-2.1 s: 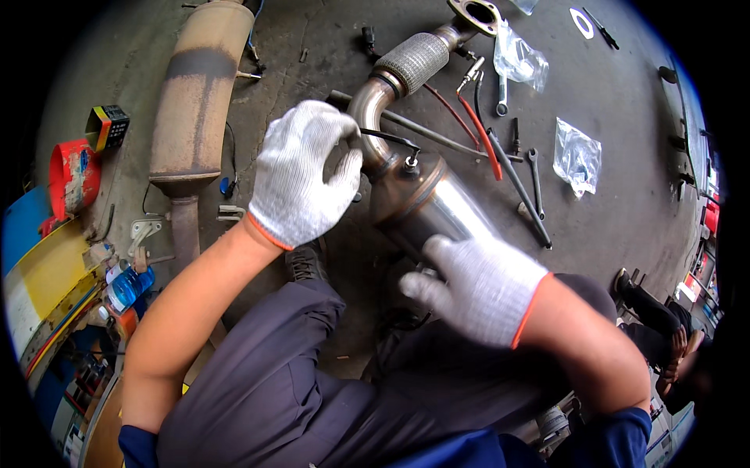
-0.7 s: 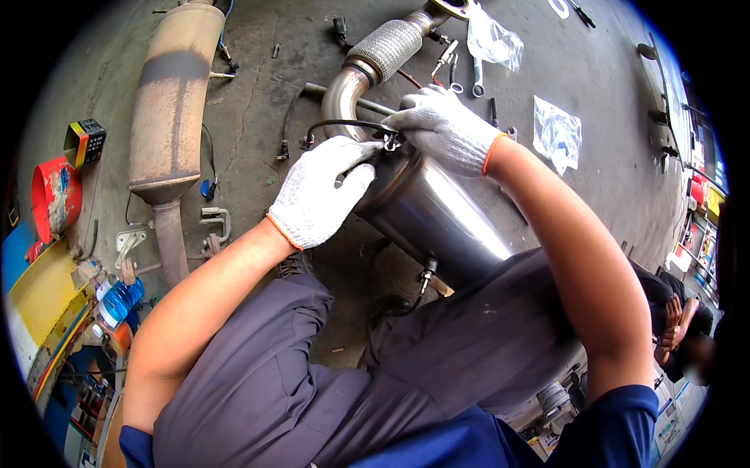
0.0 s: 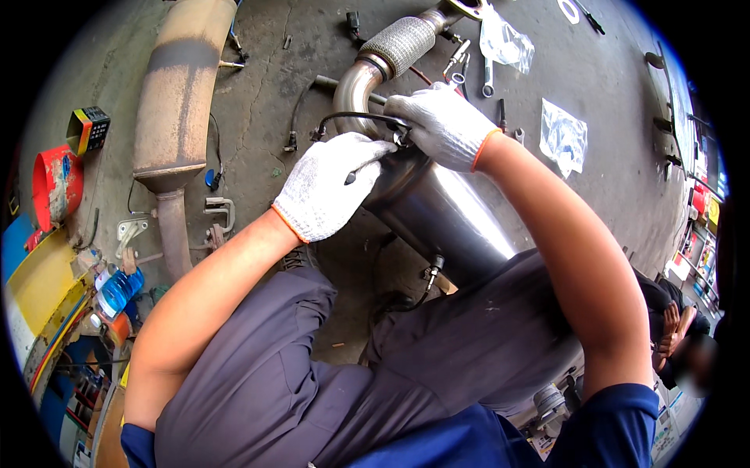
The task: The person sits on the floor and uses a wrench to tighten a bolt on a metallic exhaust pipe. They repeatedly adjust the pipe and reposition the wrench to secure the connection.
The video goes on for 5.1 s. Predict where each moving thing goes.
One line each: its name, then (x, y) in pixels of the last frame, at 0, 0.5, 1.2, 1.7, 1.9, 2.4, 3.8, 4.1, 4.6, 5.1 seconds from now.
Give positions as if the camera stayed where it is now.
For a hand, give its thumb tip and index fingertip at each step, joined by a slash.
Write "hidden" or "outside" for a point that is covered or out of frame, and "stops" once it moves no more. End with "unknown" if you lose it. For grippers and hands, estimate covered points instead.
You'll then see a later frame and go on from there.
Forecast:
sensor probe with black cable: (368, 116) (369, 117) (374, 111) (376, 106) stops
silver combination wrench: (404, 137) (404, 140) (405, 140) (406, 140) (407, 141) (415, 146) (456, 306) stops
left hand: (372, 166)/(385, 147) (361, 171)/(390, 147) (358, 172)/(393, 150) (355, 171)/(393, 149) (355, 171)/(392, 150) (357, 164)/(389, 135) (384, 148)/(392, 137) stops
right hand: (411, 124)/(386, 109) (401, 114)/(389, 99) (407, 115)/(399, 102) (406, 115)/(405, 101) (411, 117)/(411, 104) (428, 140)/(426, 128) (373, 343)/(368, 330) (374, 350)/(372, 340) stops

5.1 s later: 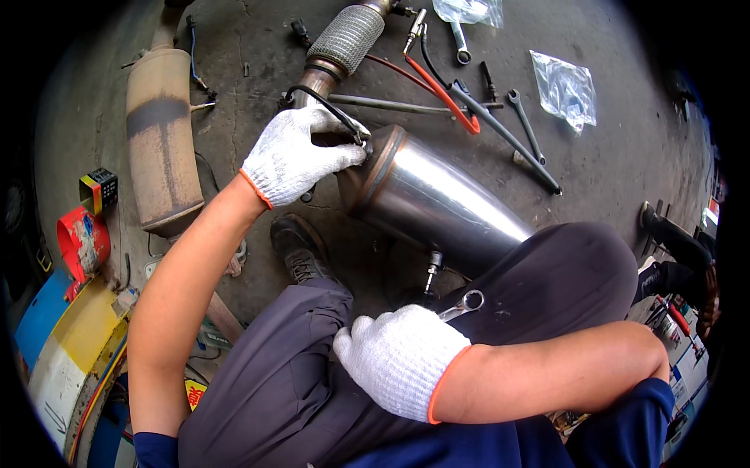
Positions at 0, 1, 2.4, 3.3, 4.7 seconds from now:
silver combination wrench: (455, 310) (450, 311) (447, 307) (449, 307) (464, 298)
left hand: (350, 153)/(357, 138) (356, 156)/(357, 143) (353, 153)/(355, 136) (355, 156)/(357, 141) (307, 155)/(318, 146)
right hand: (371, 363)/(367, 349) (367, 362)/(362, 346) (368, 360)/(363, 344) (367, 358)/(360, 342) (382, 347)/(377, 333)

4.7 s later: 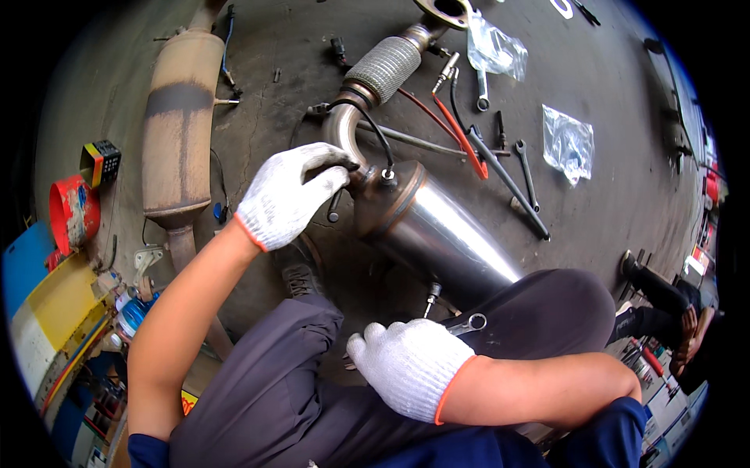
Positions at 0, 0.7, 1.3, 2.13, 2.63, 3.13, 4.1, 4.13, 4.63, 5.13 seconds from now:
silver combination wrench: (461, 328) (467, 333) (470, 332) (474, 326) (390, 313) (420, 161) hidden hidden hidden hidden
left hand: (337, 175)/(345, 168) outside (242, 313)/(252, 265) (260, 269)/(257, 263) (266, 263)/(260, 258) (293, 221)/(290, 215) (334, 263)/(328, 262) stops
right hand: (380, 366)/(376, 352) (384, 371)/(383, 358) (387, 369)/(386, 357) (394, 365)/(390, 349) (405, 314)/(411, 301) (386, 183)/(413, 165) (391, 177)/(416, 168) (390, 179)/(414, 168) (387, 186)/(408, 169) (387, 186)/(402, 168)

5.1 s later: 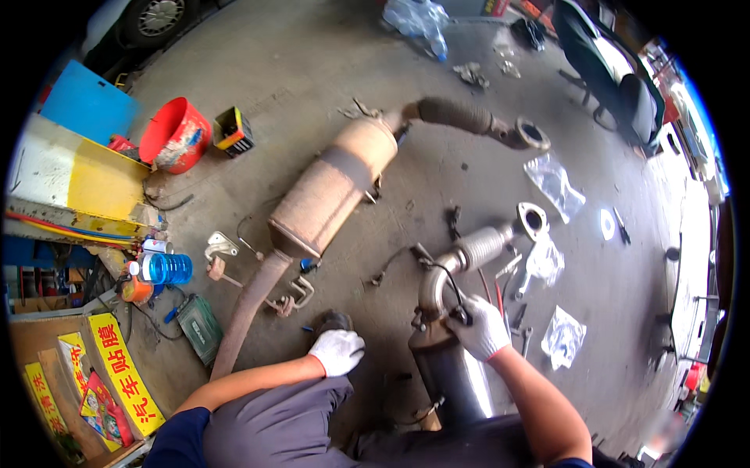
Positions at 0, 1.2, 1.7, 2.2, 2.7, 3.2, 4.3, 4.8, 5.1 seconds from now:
sensor probe with black cable: (454, 284) (448, 282) (449, 286) (449, 280) (449, 282) (447, 282) (488, 262) stops
silver combination wrench: hidden (461, 312) (460, 311) (459, 309) (459, 310) (458, 308) (503, 278) stops
right hand: (445, 322)/(458, 316) (442, 325)/(457, 316) (449, 324)/(456, 315) (448, 324)/(458, 311) (450, 323)/(458, 310) (451, 321)/(456, 307) (485, 290)/(485, 279) (485, 284)/(483, 283) (489, 283)/(483, 286)

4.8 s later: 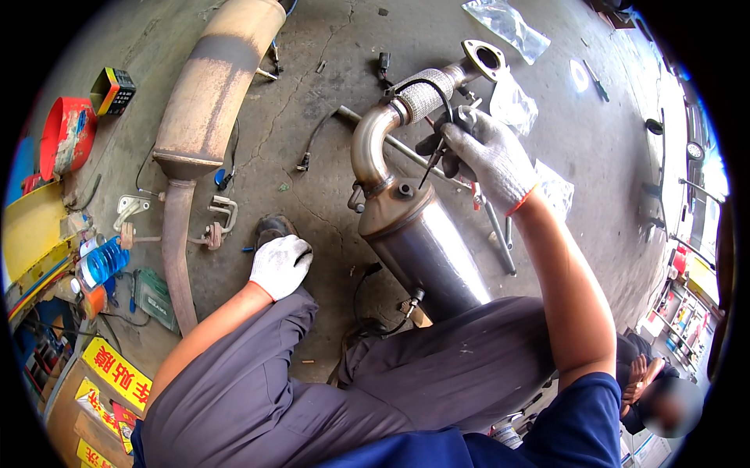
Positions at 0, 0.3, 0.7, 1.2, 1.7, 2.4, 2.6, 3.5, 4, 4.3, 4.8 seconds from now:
sensor probe with black cable: (444, 99) (442, 103) (443, 103) (469, 102) (557, 191) (576, 184) (589, 187) (588, 187) (516, 147) (471, 110) (445, 113)
silver combination wrench: (468, 117) (469, 117) (471, 117) (493, 125) (524, 294) (537, 285) (543, 290) (541, 289) (493, 253) (467, 214) (453, 213)
left hand: (308, 256)/(305, 254) (308, 256)/(305, 254) (308, 256)/(305, 253) (303, 249)/(302, 242) (374, 179)/(386, 169) (357, 159)/(379, 134) (361, 171)/(380, 154) (336, 188)/(326, 181) (272, 253)/(269, 254) (312, 266)/(309, 263) (307, 265)/(304, 261)
right hand: (441, 132)/(439, 132) (448, 129)/(440, 136) (449, 129)/(436, 129) (470, 136)/(467, 136) (565, 236)/(553, 233) (583, 228)/(571, 231) (590, 233)/(579, 234) (588, 229)/(576, 222) (504, 192)/(499, 180) (452, 153)/(455, 150) (429, 161)/(433, 155)

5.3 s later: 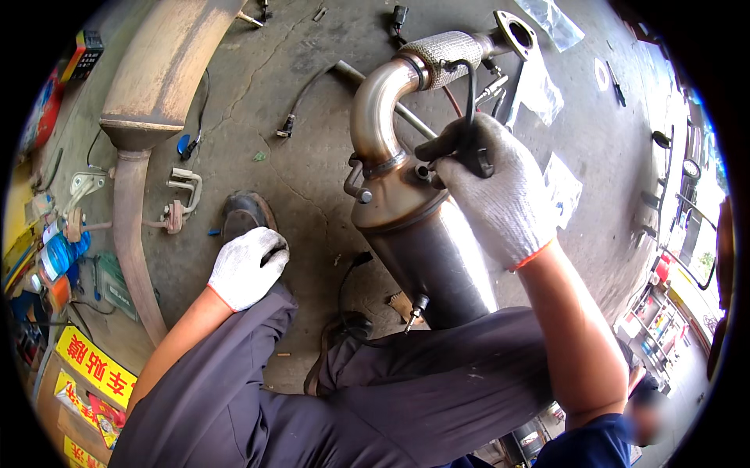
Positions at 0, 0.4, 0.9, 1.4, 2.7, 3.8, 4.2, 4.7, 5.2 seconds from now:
sensor probe with black cable: (472, 91) (466, 96) (466, 101) (460, 106) (440, 114) (455, 112) stops
right hand: (447, 165)/(447, 147) (442, 170)/(435, 154) (439, 171)/(438, 155) (441, 155)/(441, 154) (442, 142)/(446, 139) (460, 158)/(457, 151) (441, 184)/(440, 156) (429, 179)/(434, 154) (427, 175)/(434, 147)

